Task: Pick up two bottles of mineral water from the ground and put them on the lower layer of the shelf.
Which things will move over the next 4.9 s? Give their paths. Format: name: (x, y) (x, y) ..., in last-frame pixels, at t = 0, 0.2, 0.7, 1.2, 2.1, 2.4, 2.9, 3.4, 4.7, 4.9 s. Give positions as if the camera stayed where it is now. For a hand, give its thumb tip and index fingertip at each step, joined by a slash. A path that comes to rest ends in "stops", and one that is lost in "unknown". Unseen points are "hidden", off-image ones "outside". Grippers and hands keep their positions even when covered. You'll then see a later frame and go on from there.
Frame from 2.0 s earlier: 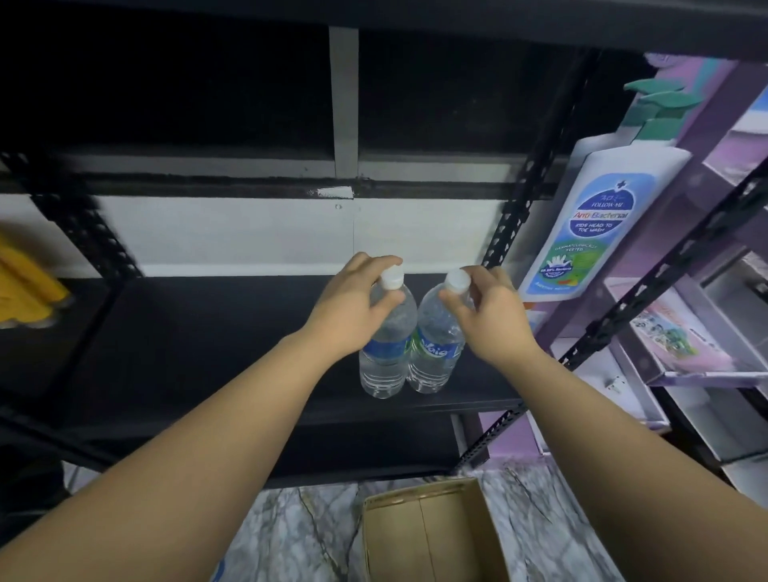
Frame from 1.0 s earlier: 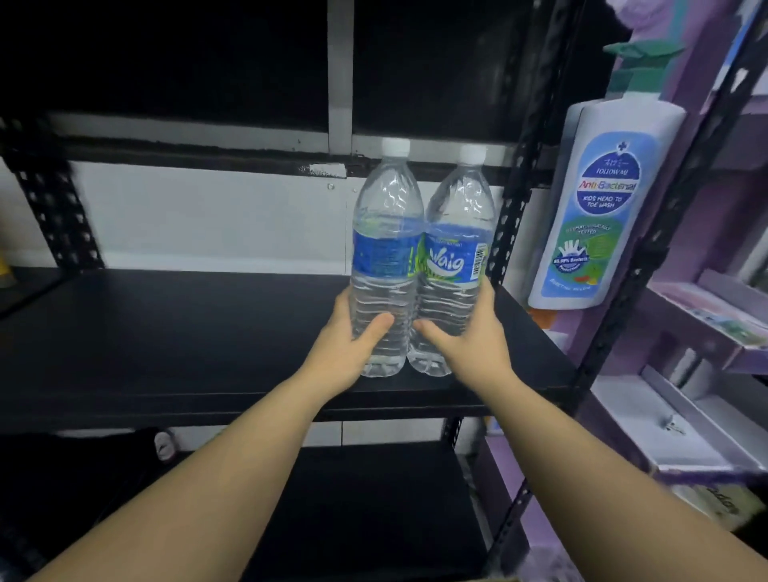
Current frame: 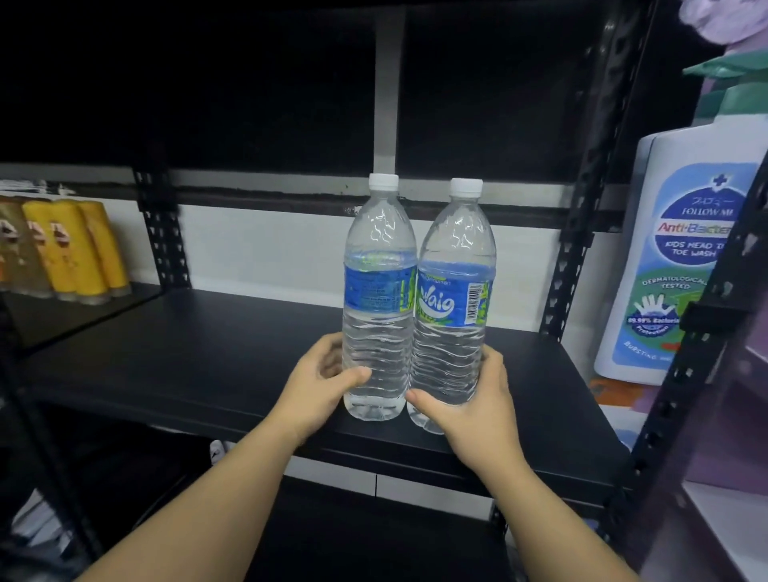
clear water bottle with blue label: (379, 300) (378, 301) (380, 298) (386, 299) (391, 297) (398, 294) (416, 277) (431, 261) (441, 260) (439, 269)
clear water bottle with blue label: (451, 306) (445, 308) (455, 304) (475, 302) (481, 308) (481, 304) (491, 289) (497, 276) (505, 268) (500, 273)
left hand: (370, 374)/(362, 343) (373, 378)/(368, 342) (384, 391)/(371, 354) (390, 398)/(374, 350) (391, 398)/(367, 347) (397, 389)/(376, 348) (414, 354)/(400, 324) (431, 324)/(412, 303) (438, 332)/(421, 299) (433, 341)/(404, 303)
right hand: (408, 397)/(462, 342) (411, 396)/(463, 340) (410, 394)/(465, 341) (408, 398)/(462, 344) (423, 399)/(465, 358) (430, 391)/(472, 359) (444, 354)/(474, 334) (457, 330)/(485, 316) (463, 332)/(498, 315) (457, 336)/(498, 332)

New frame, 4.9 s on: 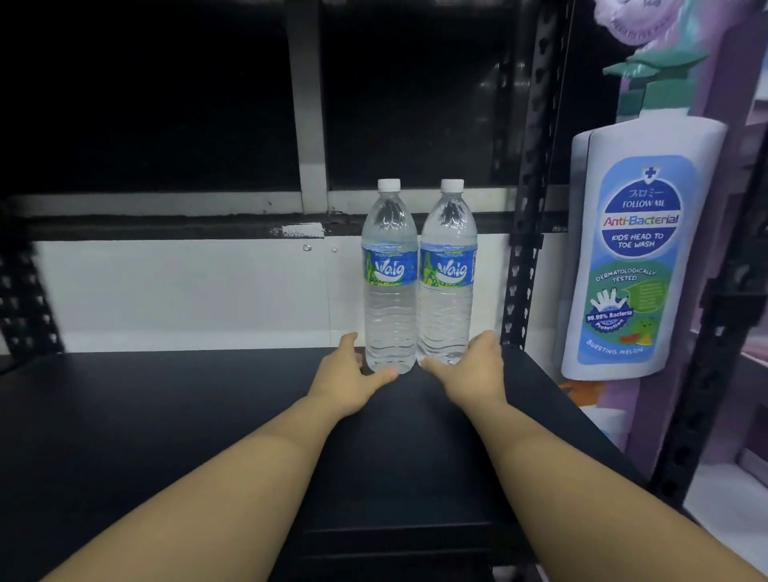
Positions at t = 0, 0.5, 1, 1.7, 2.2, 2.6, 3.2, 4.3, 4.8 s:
clear water bottle with blue label: hidden hidden hidden hidden hidden hidden hidden (256, 389) (295, 363)
clear water bottle with blue label: hidden hidden hidden hidden hidden hidden outside (407, 377) (417, 356)
left hand: (398, 374)/(356, 332) (322, 474)/(299, 417) outside unknown
right hand: (423, 362)/(467, 351) (343, 454)/(376, 408) outside unknown

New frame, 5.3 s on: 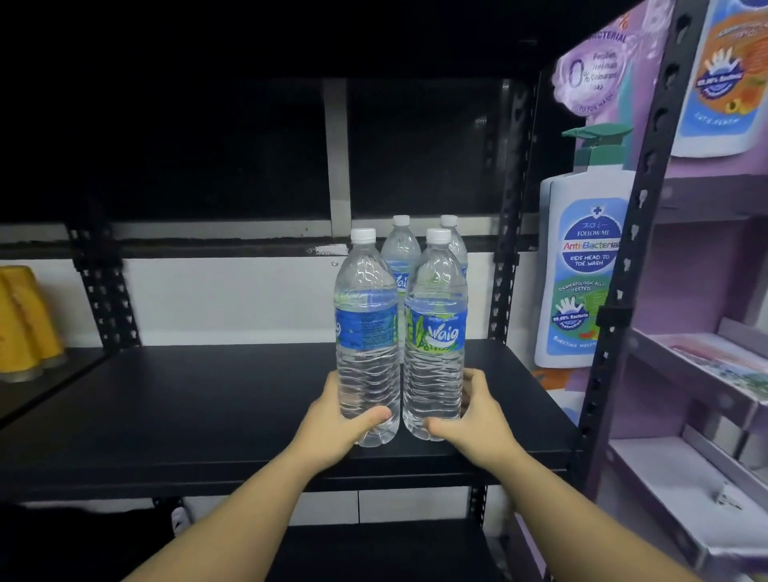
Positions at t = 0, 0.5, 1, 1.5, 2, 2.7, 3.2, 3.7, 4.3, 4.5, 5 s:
clear water bottle with blue label: (367, 340) (374, 338) (372, 339) (374, 339) (398, 326) (408, 308) (406, 305) (407, 304) (403, 281) stops
clear water bottle with blue label: (434, 337) (435, 338) (434, 338) (435, 338) (454, 324) (455, 304) (453, 302) (453, 302) (461, 329) stops
left hand: (388, 409)/(361, 370) (374, 423)/(354, 383) (381, 432)/(361, 390) (388, 429)/(362, 389) (412, 409)/(386, 374) (418, 382)/(393, 356) (408, 376)/(390, 349) (407, 373)/(395, 338) (365, 442)/(350, 405) (259, 557)/(254, 506) outside
right hand: (423, 427)/(449, 378) (416, 431)/(447, 382) (415, 430)/(444, 383) (417, 431)/(445, 385) (435, 406)/(464, 376) (440, 372)/(464, 340) (443, 372)/(463, 349) (440, 372)/(462, 348) (388, 430)/(402, 401) (297, 556)/(307, 516) outside

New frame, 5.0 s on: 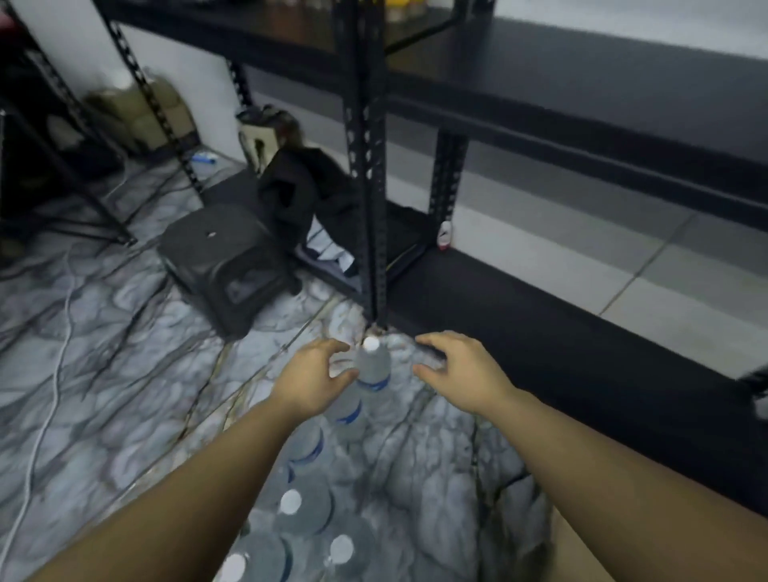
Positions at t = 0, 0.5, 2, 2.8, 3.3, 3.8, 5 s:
clear water bottle with blue label: (347, 412) (342, 408) hidden outside outside outside outside
clear water bottle with blue label: (373, 366) (366, 374) hidden outside outside outside outside
left hand: (359, 369)/(348, 347) (350, 392)/(333, 378) unknown
right hand: (413, 365)/(418, 336) (368, 360)/(369, 341) unknown

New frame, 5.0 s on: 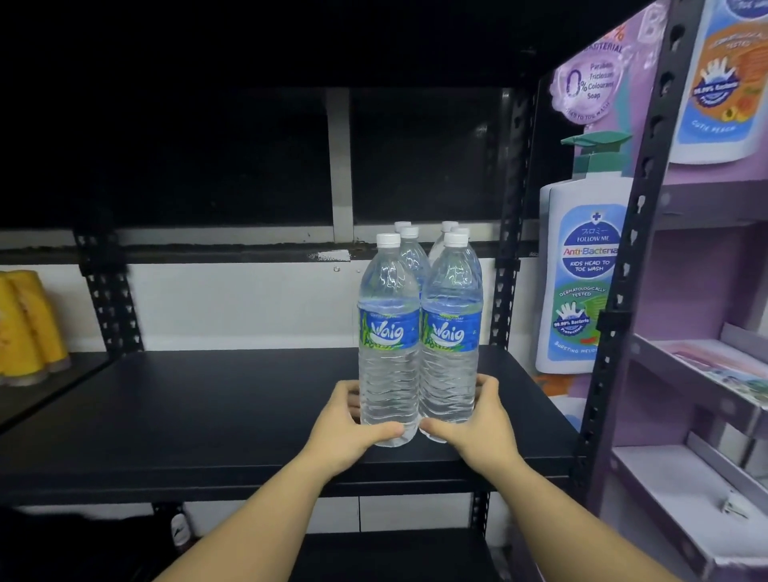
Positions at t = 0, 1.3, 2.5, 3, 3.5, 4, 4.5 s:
clear water bottle with blue label: (389, 341) (418, 333) (418, 330) (416, 332) (409, 330) stops
clear water bottle with blue label: (450, 340) (482, 332) (479, 330) (482, 336) (442, 310) stops
left hand: (403, 434)/(372, 390) (425, 420)/(402, 385) (422, 407)/(391, 357) (415, 419)/(378, 366) (341, 514)/(323, 455) outside outside
right hand: (420, 426)/(463, 381) (450, 414)/(491, 378) (460, 404)/(487, 365) (453, 413)/(480, 366) (376, 519)/(392, 465) outside outside

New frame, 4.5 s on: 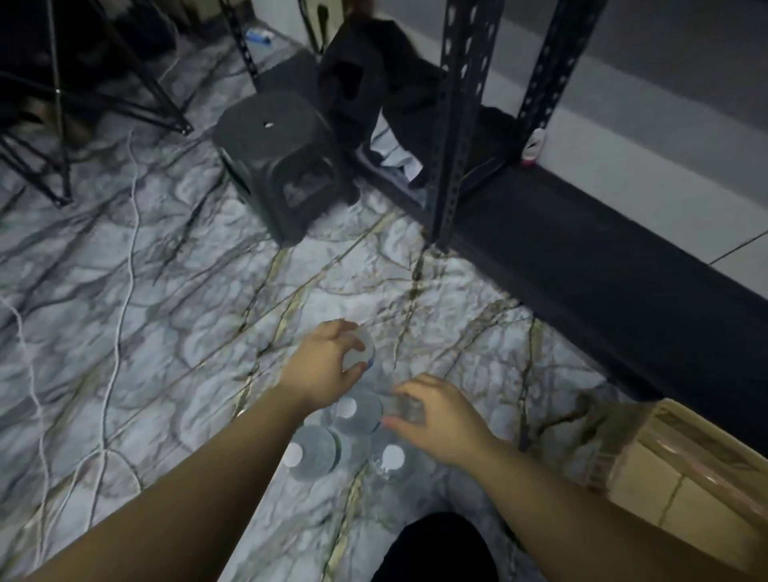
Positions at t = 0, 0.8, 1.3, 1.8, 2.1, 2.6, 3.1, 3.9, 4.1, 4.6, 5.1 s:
clear water bottle with blue label: (358, 412) (361, 414) (420, 372) (673, 166) outside hidden hidden outside outside outside outside
clear water bottle with blue label: (391, 456) (393, 452) (481, 386) outside hidden hidden hidden outside outside outside outside
left hand: (364, 368)/(359, 353) (349, 417)/(344, 404) (428, 356)/(417, 337) outside unknown
right hand: (382, 417)/(390, 393) (392, 451)/(398, 438) (490, 379)/(498, 370) outside unknown

